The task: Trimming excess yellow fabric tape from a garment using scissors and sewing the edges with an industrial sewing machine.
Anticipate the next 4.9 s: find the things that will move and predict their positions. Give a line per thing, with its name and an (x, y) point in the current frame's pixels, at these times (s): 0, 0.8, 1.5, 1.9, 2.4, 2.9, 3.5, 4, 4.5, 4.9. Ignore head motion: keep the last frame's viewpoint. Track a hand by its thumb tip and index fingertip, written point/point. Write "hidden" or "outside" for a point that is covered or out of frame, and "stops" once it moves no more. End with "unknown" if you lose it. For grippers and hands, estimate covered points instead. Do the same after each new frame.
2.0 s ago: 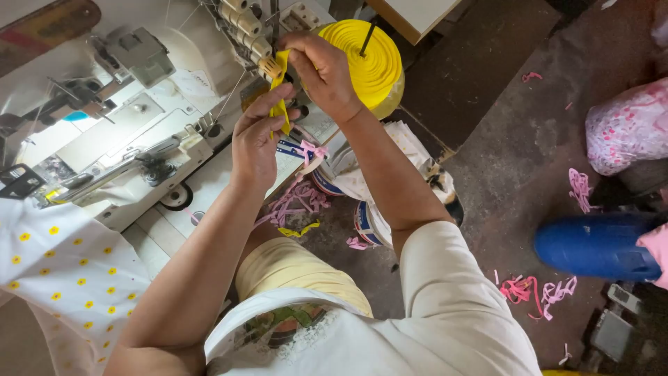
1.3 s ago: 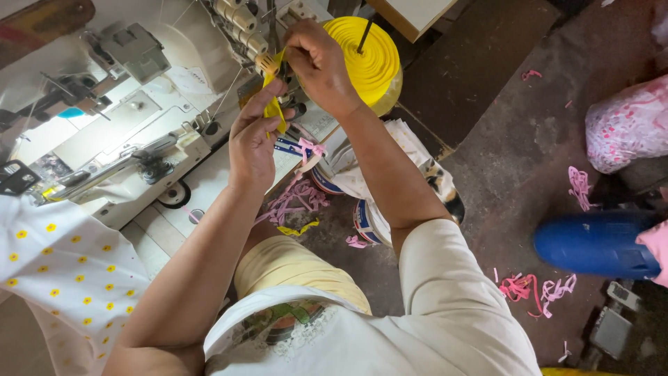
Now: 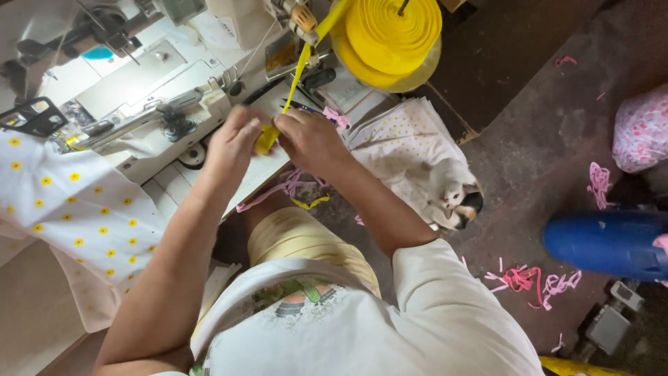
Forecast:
yellow fabric tape: (295, 84) (276, 92) (287, 93) (283, 90) (285, 77) (284, 62) (254, 71) (256, 70) (250, 77) (240, 82)
blue thread snips: (307, 109) (294, 110) (283, 147) (275, 135) (289, 99) (278, 120) (260, 154) stops
small yellow tape offcut: hidden hidden hidden hidden (268, 161) (286, 183) stops
left hand: (256, 125)/(268, 117) (252, 144)/(265, 127) (263, 147)/(283, 116) (267, 146)/(281, 108) (256, 148)/(271, 106) (283, 203)/(300, 179) (194, 165)/(174, 127) (197, 163)/(171, 126) (206, 155)/(168, 119) (210, 154)/(162, 117)
right hand: (279, 137)/(273, 124) (306, 117)/(304, 113) (288, 149)/(280, 144) (279, 136)/(276, 135) (283, 113)/(285, 96) (242, 105)/(247, 107) (185, 113)/(200, 118) (182, 109)/(195, 115) (180, 122)/(176, 114) (312, 107)/(314, 101)

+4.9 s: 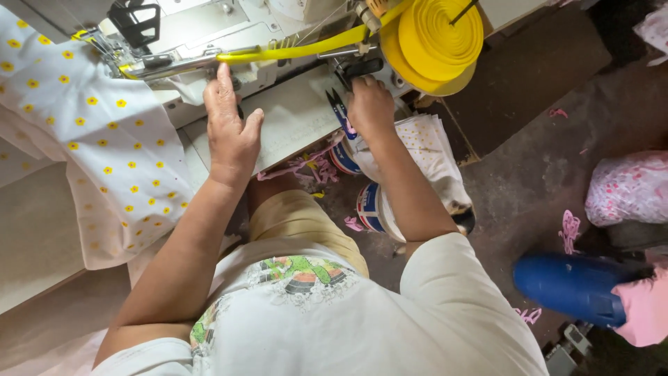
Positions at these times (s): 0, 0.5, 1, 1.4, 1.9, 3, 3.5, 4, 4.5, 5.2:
yellow fabric tape: (303, 50) (303, 50) (294, 55) (313, 62) (313, 62) (315, 68) (300, 47) (300, 57) (292, 72) (295, 56)
metal tweezers: hidden (328, 123) (257, 73) (283, 79) (361, 101) (277, 92) (249, 51) (259, 62) (257, 87) (229, 57)
left hand: (256, 112)/(223, 65) (264, 118)/(225, 67) (252, 130)/(229, 74) (247, 120)/(228, 76) (293, 133)/(298, 113) (258, 125)/(267, 111) (237, 130)/(235, 116) (232, 132)/(241, 123) (227, 141)/(240, 129) (241, 117)/(228, 73)
right hand: (351, 93)/(354, 89) (331, 139)/(319, 116) (278, 89)/(260, 75) (300, 96)/(290, 85) (356, 122)/(355, 105) (273, 105)/(274, 110) (244, 72)/(258, 83) (253, 88)/(262, 94) (250, 105)/(227, 85) (248, 70)/(262, 78)

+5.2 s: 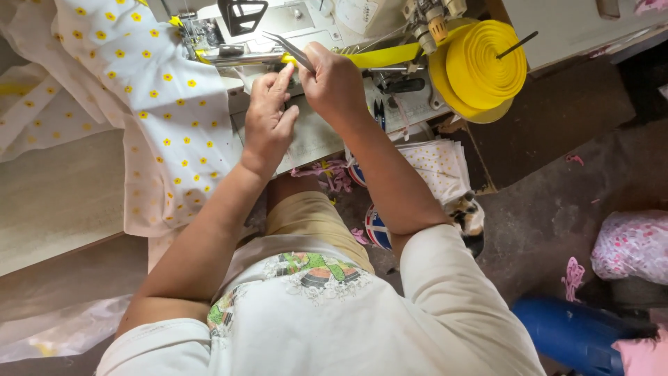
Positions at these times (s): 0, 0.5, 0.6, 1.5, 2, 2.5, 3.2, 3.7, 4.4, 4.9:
yellow fabric tape: (367, 59) (365, 57) (365, 57) (352, 64) (353, 75) (300, 60) (299, 58) (322, 65) (332, 66) (331, 75)
metal tweezers: (294, 52) (290, 53) (290, 54) (311, 71) (311, 68) (311, 65) (306, 62) (284, 80) (275, 82) (254, 81)
left hand: (293, 109)/(291, 66) (296, 103)/(288, 62) (301, 103)/(288, 62) (302, 108)/(288, 65) (315, 105)/(302, 62) (315, 95)/(298, 48) (311, 98)/(299, 50) (307, 111)/(285, 66) (307, 113)/(291, 78) (241, 105)/(248, 82)
right hand: (308, 67)/(320, 76) (304, 64)/(314, 77) (301, 64)/(312, 77) (328, 85)/(320, 78) (337, 88)/(326, 74) (333, 83)/(321, 74) (327, 79)/(317, 77) (311, 93)/(288, 79) (296, 94)/(281, 80) (290, 88)/(265, 74)

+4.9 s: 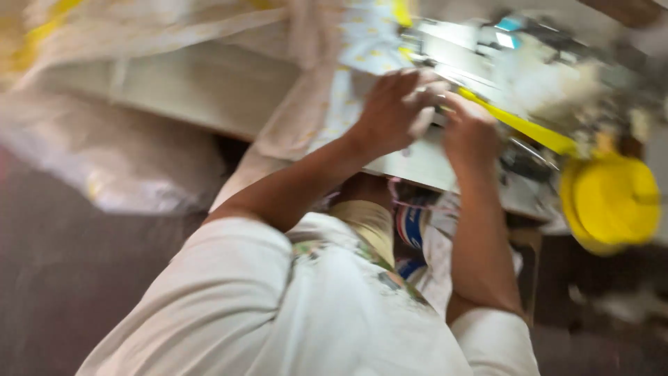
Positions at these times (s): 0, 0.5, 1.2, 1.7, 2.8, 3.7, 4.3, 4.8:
yellow fabric tape: (517, 123) (519, 138) (509, 141) (519, 139) (519, 129) (522, 120) (529, 132) (526, 122)
metal tweezers: (437, 94) (422, 84) (413, 83) (450, 104) (459, 110) (433, 93) hidden hidden
white garment with yellow flowers: (334, 73) (338, 3) (332, 19) (346, 82) (318, 98) (341, 46) (368, 32) (368, 32)
left hand: (421, 104)/(446, 91) (372, 48)/(373, 45) (408, 55)/(414, 53) (406, 54)/(402, 7) (393, 66)/(379, 67) (395, 64)/(403, 70) (448, 114)/(445, 107) (452, 103)/(451, 98)
right hand: (454, 116)/(444, 95) (431, 105)/(431, 80) (416, 99)/(415, 80) (459, 125)/(455, 107) (465, 131)/(469, 111) (444, 107)/(445, 97) (428, 127)/(431, 123) (455, 109)/(446, 121)

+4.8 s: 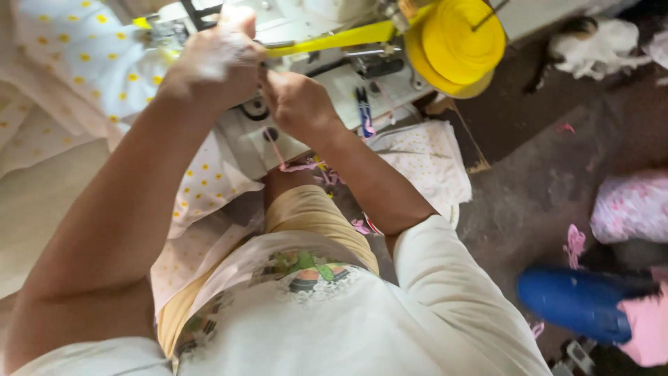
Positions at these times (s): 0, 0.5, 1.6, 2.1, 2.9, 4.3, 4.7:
yellow fabric tape: (329, 42) (328, 45) (322, 50) (320, 51) (326, 48) (308, 44) (305, 44)
metal tweezers: hidden (267, 78) (223, 86) (192, 73) (263, 124) (287, 128) (287, 128)
white garment with yellow flowers: (99, 68) (99, 68) (67, 88) (72, 90) (77, 102) (156, 121) (151, 122)
left hand: (252, 75)/(251, 68) (234, 63)/(250, 58) (136, 90)/(138, 90) (173, 85)/(164, 85) (138, 59)/(136, 50) (95, 7)/(83, 7) (90, 15)/(73, 8)
right hand: (257, 81)/(267, 91) (282, 91)/(272, 84) (245, 96)/(233, 77) (218, 81)/(205, 75) (280, 127)/(274, 116) (341, 25)/(332, 23) (350, 35)/(326, 26)

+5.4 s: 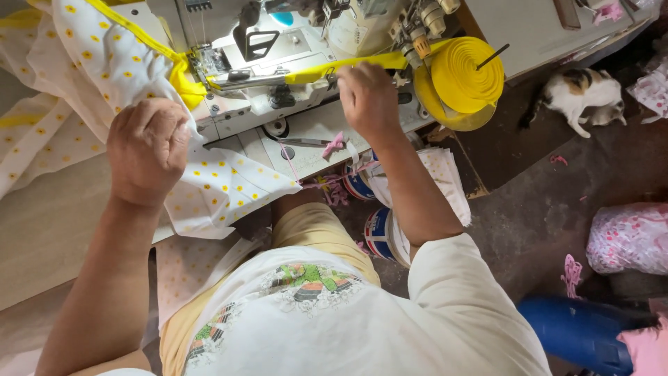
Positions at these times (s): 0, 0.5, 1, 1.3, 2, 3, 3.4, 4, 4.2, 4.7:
yellow fabric tape: (334, 69) (368, 62) (321, 70) (329, 71) (320, 72) (363, 63) (356, 64) (354, 66) (360, 64) (337, 68)
white garment with yellow flowers: (115, 89) (164, 133) (169, 133) (170, 131) (170, 132) (173, 129) (172, 131) stops
left hand: (179, 120)/(184, 119) (151, 100)/(154, 84) (153, 103)/(154, 84) (150, 102)/(154, 83) (149, 100)/(154, 82) (151, 100)/(154, 82) (151, 102)/(154, 83) (149, 103)/(153, 83) (149, 100)/(154, 83) (156, 104)/(159, 88)
right hand: (342, 77)/(343, 79) (304, 72)/(316, 76) (355, 59)/(357, 65) (357, 64)/(351, 65) (360, 64)/(338, 65) (297, 60)/(302, 75) (294, 61)/(299, 79) (292, 68)/(294, 81) (297, 74)/(296, 56) (287, 134)/(290, 127)

